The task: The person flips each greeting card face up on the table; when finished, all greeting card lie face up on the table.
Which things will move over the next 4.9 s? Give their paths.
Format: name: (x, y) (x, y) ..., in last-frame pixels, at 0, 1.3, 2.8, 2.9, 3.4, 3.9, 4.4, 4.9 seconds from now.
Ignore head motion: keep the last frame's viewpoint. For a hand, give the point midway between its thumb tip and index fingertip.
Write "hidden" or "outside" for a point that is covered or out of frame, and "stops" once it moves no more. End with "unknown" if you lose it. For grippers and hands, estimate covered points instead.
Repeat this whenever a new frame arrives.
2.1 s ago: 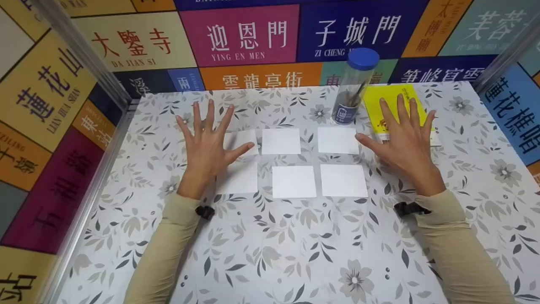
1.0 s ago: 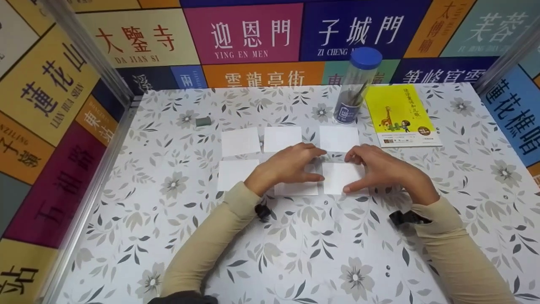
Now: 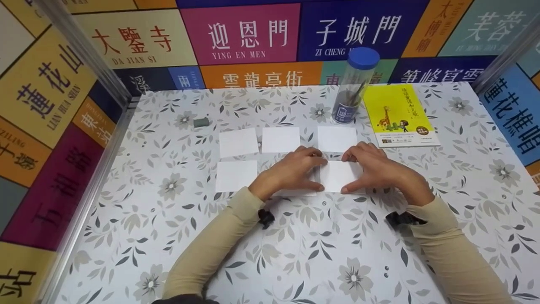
greeting card with red calligraphy 桃李满天下: (343, 177) (356, 167) (346, 176) stops
left hand: (330, 172) (337, 144) (331, 166) (329, 165) (305, 157) (286, 167) stops
right hand: (348, 172) (367, 138) (361, 160) (362, 157) (369, 155) (357, 152) (311, 174) (312, 174)

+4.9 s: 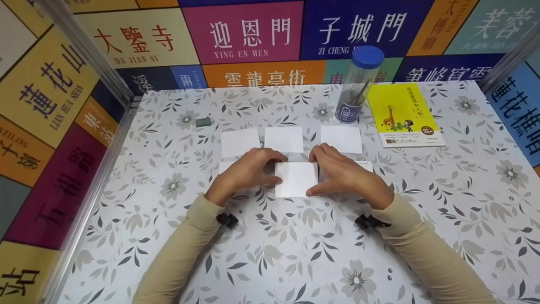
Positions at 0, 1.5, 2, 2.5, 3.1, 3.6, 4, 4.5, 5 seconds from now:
greeting card with red calligraphy 老师您辛苦了: (296, 180) (297, 164) (297, 168) (292, 169) (297, 172) stops
left hand: (289, 168) (294, 140) (290, 153) (284, 158) (282, 157) (255, 161) (245, 174) (243, 174) (241, 164)
right hand: (315, 174) (306, 143) (318, 151) (311, 165) (313, 170) (282, 166) (253, 173) (253, 177) (253, 172)

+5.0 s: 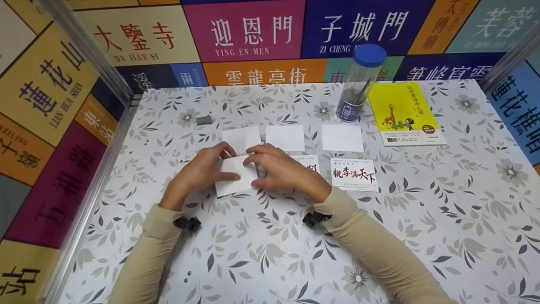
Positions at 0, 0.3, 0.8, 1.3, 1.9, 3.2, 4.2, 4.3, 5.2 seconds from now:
greeting card with red blossom branch: (237, 175) (239, 164) (253, 163) (252, 164) (247, 172) stops
left hand: (243, 163) (241, 141) (250, 143) (245, 149) (236, 158) (313, 140) (334, 141) (335, 141) (337, 133)
right hand: (254, 171) (247, 158) (253, 144) (265, 147) (274, 152) (363, 134) (360, 138) (360, 137) (363, 131)

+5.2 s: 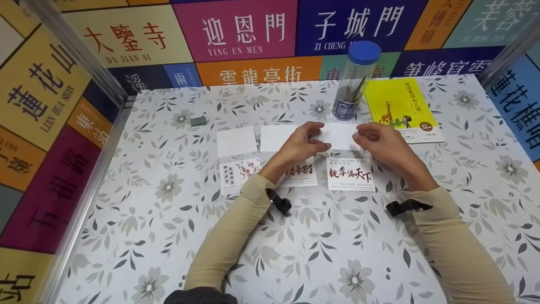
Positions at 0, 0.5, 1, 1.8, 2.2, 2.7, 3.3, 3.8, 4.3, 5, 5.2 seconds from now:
greeting card with pink carnations: (339, 136) (340, 135) (338, 137) (345, 117) (342, 126) (342, 136) stops
left hand: (332, 132) (330, 126) (334, 113) (331, 123) (327, 126) (331, 135) (331, 139) (331, 135) (293, 135) (267, 137) (269, 140)
right hand: (359, 129) (358, 129) (345, 134) (363, 119) (360, 121) (357, 139) (358, 142) (358, 139) (334, 136) (298, 145) (299, 147)

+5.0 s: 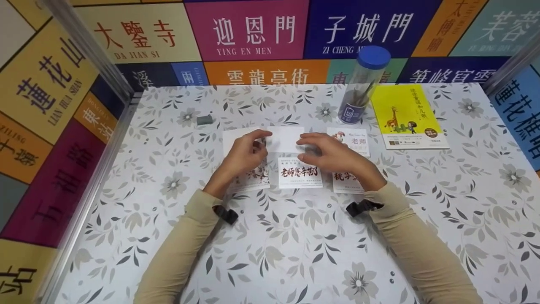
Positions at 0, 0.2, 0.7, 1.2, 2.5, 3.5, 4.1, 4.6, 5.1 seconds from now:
greeting card with sunflowers: (285, 139) (285, 139) (286, 139) (287, 139) (302, 130) (292, 140) stops
left hand: (273, 138) (275, 141) (279, 141) (277, 135) (298, 140) (285, 141) (290, 144) (277, 137) (235, 139)
right hand: (304, 147) (305, 149) (307, 147) (307, 147) (315, 122) (311, 145) (311, 146) (301, 142) (257, 147)

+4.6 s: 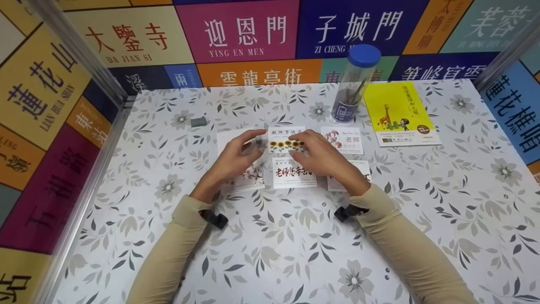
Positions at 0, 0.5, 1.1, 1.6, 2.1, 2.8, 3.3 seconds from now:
greeting card with red calligraphy 师恩难忘: (232, 140) (232, 140) (236, 142) (236, 135) (240, 128) (239, 136) (235, 138)
left hand: (270, 137) (229, 140) (220, 140) (221, 131) (243, 137) (241, 147) (236, 151)
right hand: (295, 142) (252, 148) (254, 158) (251, 155) (245, 132) (256, 137) (250, 152)

